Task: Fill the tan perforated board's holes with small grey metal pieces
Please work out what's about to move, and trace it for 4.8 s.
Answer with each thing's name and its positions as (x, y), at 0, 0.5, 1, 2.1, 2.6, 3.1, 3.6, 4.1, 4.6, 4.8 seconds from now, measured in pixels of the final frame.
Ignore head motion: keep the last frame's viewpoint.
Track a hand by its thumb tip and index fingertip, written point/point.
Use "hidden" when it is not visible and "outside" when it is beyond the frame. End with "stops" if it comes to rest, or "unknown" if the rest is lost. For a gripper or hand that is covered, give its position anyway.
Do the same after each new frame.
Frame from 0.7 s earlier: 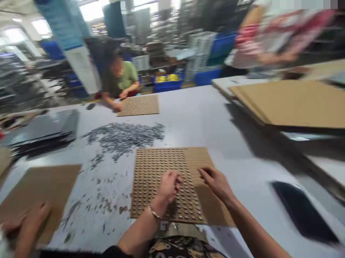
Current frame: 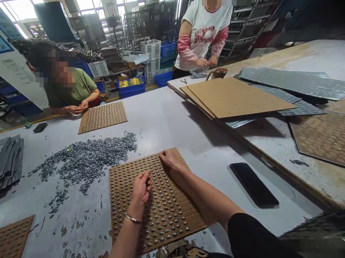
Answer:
handful of small grey metal pieces: (148, 183) (149, 175) (156, 173) (153, 176) (154, 179) (155, 178) (156, 180) (163, 181) (158, 180) (158, 182)
left hand: (150, 172)/(150, 173) (151, 163)/(149, 167) (159, 166)/(157, 166) (157, 168)/(154, 167) (158, 170)/(156, 169) (159, 168)/(157, 169) (158, 168)/(156, 171) (166, 171)/(164, 171) (160, 171)/(158, 173) (160, 171)/(157, 174)
right hand: (161, 155)/(161, 158) (163, 154)/(162, 152) (159, 166)/(159, 169) unknown

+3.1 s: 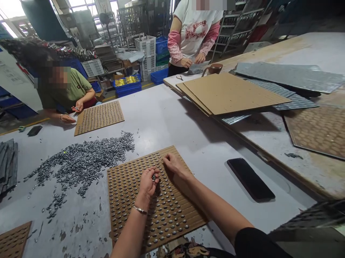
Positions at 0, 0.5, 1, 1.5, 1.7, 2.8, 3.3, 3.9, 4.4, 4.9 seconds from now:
handful of small grey metal pieces: (154, 178) (154, 180) (162, 181) (157, 180) (157, 182) (161, 183) (159, 183) (158, 185) (165, 191) (163, 186)
left hand: (157, 168)/(155, 169) (156, 168)/(154, 171) (164, 170)/(162, 171) (159, 170)/(156, 173) (158, 171)/(155, 173) (161, 174)/(160, 175) (158, 170)/(158, 174) (152, 170)/(160, 174) (162, 174)/(170, 182) (166, 176)/(165, 179)
right hand: (165, 158)/(165, 162) (163, 157)/(163, 160) (162, 172)/(164, 176) (163, 160)/(163, 162) (164, 161)/(164, 160) (165, 173)/(163, 175) (165, 170)/(167, 175) (165, 167)/(164, 167) (166, 182)/(167, 185) (166, 174)/(167, 176)

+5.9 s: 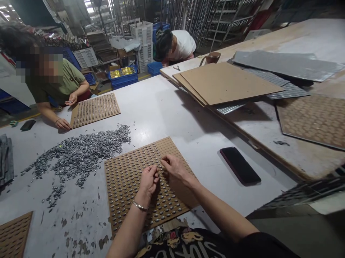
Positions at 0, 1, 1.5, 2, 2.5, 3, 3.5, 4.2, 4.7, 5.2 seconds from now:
handful of small grey metal pieces: (155, 176) (157, 176) (164, 178) (155, 180) (154, 181) (162, 182) (157, 181) (157, 184) (162, 185) (158, 187)
left hand: (158, 165)/(156, 168) (156, 165)/(158, 166) (165, 170)/(163, 176) (157, 168)/(154, 171) (157, 171)/(154, 170) (166, 172)/(164, 175) (160, 171)/(159, 170) (161, 175)/(157, 174) (167, 176)/(164, 177) (160, 174)/(159, 179)
right hand: (162, 160)/(161, 161) (161, 167)/(159, 168) (166, 172)/(166, 174) (167, 164)/(167, 167) (164, 159)/(166, 161) (165, 171)/(165, 173) (168, 167)/(168, 170) (168, 165)/(166, 164) (171, 170)/(172, 174) (169, 168)/(169, 166)

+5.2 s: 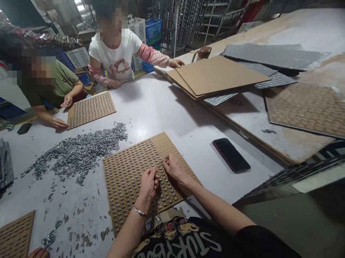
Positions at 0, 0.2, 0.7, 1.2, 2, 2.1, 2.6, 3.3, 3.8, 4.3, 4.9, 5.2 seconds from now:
handful of small grey metal pieces: (155, 180) (158, 181) (157, 180) (157, 182) (166, 188) (166, 189) (157, 190) (166, 188) (161, 195) (161, 195) (159, 192) (159, 191)
left hand: (156, 167)/(156, 172) (161, 171)/(160, 171) (161, 172)/(158, 172) (156, 169)/(160, 173) (170, 181)/(168, 188) (171, 182)/(168, 190) (161, 179)/(158, 179) (171, 184)/(165, 180) (165, 184)/(161, 182) (166, 185)/(164, 182) (163, 182)/(159, 181) (163, 181)/(159, 181)
right hand: (166, 162)/(165, 161) (167, 167)/(165, 168) (170, 166)/(169, 170) (168, 166)/(166, 164) (172, 185)/(170, 186) (172, 186)/(169, 186) (171, 170)/(169, 171) (171, 182)/(170, 185) (170, 171)/(169, 172) (170, 172)/(170, 174) (174, 171)/(171, 173) (170, 170)/(169, 173)

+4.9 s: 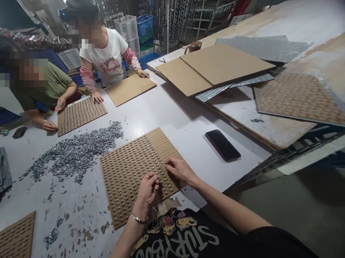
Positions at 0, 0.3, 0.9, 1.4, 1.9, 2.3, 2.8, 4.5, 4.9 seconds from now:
handful of small grey metal pieces: (155, 185) (154, 184) (159, 184) (153, 187) (163, 188) (156, 188) (166, 188) (168, 199) (168, 199)
left hand: (158, 175)/(155, 175) (157, 174)/(155, 175) (162, 176)/(159, 174) (156, 174)/(154, 178) (166, 178)/(162, 178) (158, 176)/(155, 179) (166, 180)/(166, 176) (174, 195)/(175, 185) (172, 188)/(170, 191)
right hand: (168, 165)/(166, 167) (165, 164)/(165, 167) (169, 168)/(170, 172) (166, 167)/(167, 169) (167, 176)/(168, 179) (168, 169)/(169, 172) (171, 178)/(170, 181) unknown

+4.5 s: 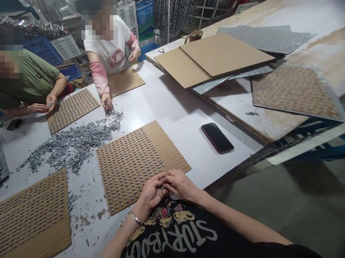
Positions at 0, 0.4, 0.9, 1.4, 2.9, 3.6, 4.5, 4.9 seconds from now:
handful of small grey metal pieces: (161, 187) (161, 187) (152, 187) (160, 186) (165, 185) (151, 190) (155, 190) (148, 188)
left hand: (167, 183)/(169, 174) (165, 177)/(163, 180) (159, 180)/(157, 173) (166, 185)/(162, 168) (173, 189)/(169, 175) (157, 184)/(155, 173) (155, 173)/(162, 174) (150, 173)/(153, 173)

